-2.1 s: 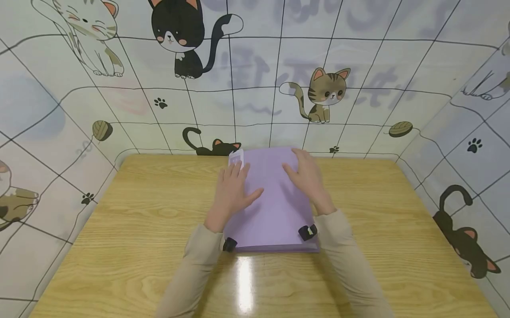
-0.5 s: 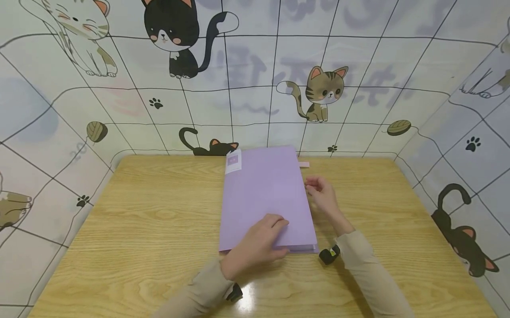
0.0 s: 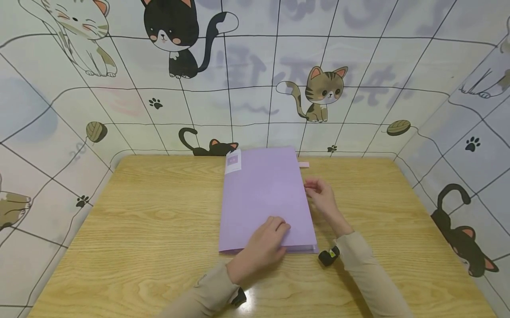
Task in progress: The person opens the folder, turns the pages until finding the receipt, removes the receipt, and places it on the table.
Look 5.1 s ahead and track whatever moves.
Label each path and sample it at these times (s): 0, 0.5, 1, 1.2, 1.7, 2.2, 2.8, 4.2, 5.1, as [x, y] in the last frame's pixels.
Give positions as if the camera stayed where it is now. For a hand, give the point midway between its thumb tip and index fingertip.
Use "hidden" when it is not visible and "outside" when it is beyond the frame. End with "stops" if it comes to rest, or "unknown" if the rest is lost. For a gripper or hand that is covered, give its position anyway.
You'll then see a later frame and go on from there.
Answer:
purple folder: [266, 198] [266, 197] [264, 193] [262, 193] [256, 194] [231, 195] [223, 199] [222, 204] [222, 204]
left hand: [289, 237] [287, 236] [282, 231] [278, 229] [257, 221] [224, 216] [177, 215] [130, 247] [174, 219]
right hand: [310, 186] [304, 189] [297, 192] [294, 194] [291, 195] stops

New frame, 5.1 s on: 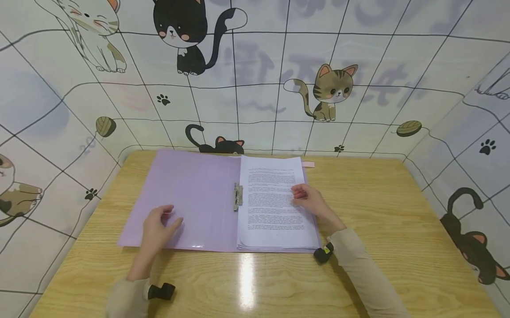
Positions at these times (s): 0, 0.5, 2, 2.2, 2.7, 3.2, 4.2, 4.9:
left hand: [180, 215] [203, 205] [209, 208] stops
right hand: [295, 196] [295, 196] [302, 182] [306, 171] [304, 158] [303, 159] [302, 166] [297, 170]

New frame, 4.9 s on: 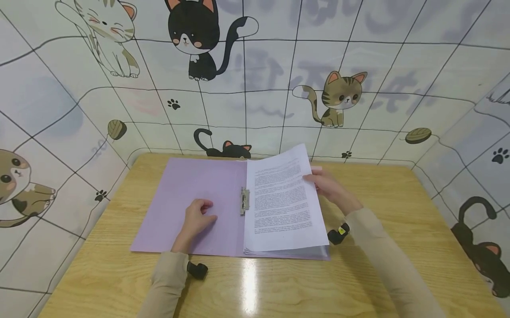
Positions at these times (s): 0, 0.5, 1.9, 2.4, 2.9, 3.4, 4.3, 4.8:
printed white page: [283, 199] [281, 196] [269, 189] [260, 187] [251, 188] [241, 193] [223, 198] [222, 201]
left hand: [216, 211] [216, 212] [229, 212] [252, 225] [252, 225] [228, 214] [193, 218] [190, 225]
right hand: [305, 175] [299, 175] [268, 168] [259, 170] [253, 171] [246, 177] [275, 176] [289, 171]

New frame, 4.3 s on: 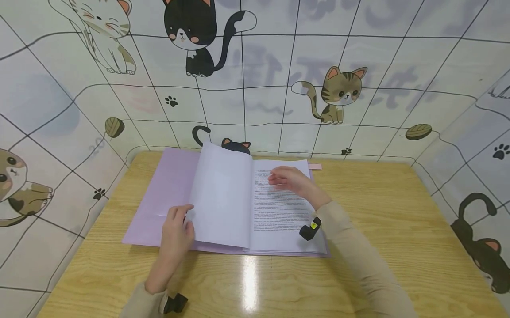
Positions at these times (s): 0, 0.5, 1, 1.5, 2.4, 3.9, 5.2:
printed white page: [283, 207] [283, 207] [283, 207] [283, 207] [281, 204] [279, 202] [276, 196]
left hand: [192, 216] [189, 224] [188, 226] [189, 227] [194, 229] stops
right hand: [275, 174] [289, 169] [296, 163] [298, 162] [302, 160] [306, 161] [298, 177]

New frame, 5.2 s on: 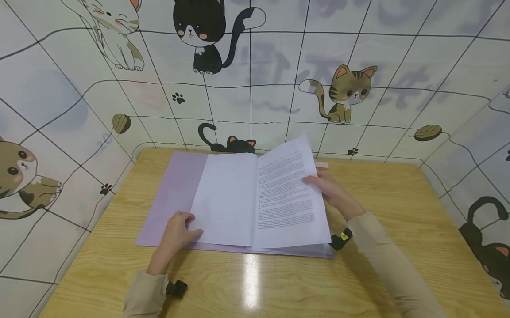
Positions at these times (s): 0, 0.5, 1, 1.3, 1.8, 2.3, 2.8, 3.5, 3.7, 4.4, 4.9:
printed white page: [288, 195] [286, 191] [280, 186] [273, 185] [260, 185] [250, 186] [245, 187] [238, 190] [237, 190] [234, 199] [227, 195]
left hand: [200, 227] [200, 226] [200, 226] [199, 226] [200, 226] [202, 227] [215, 228] [231, 224] [231, 220] [205, 215] [194, 215]
right hand: [303, 177] [298, 175] [284, 173] [274, 172] [259, 171] [250, 172] [245, 173] [236, 175] [235, 176] [233, 178] [250, 176]

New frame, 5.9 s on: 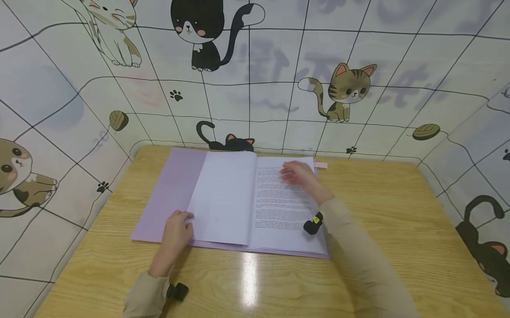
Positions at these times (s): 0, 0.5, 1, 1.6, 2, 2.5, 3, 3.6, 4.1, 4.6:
printed white page: [284, 204] [284, 204] [284, 204] [285, 204] [285, 203] [286, 200] [285, 196] [285, 193] [284, 191] [281, 188]
right hand: [287, 165] [304, 160] [311, 156] [315, 154] [316, 154] [311, 162] [306, 169] [302, 177] [300, 181] [291, 179]

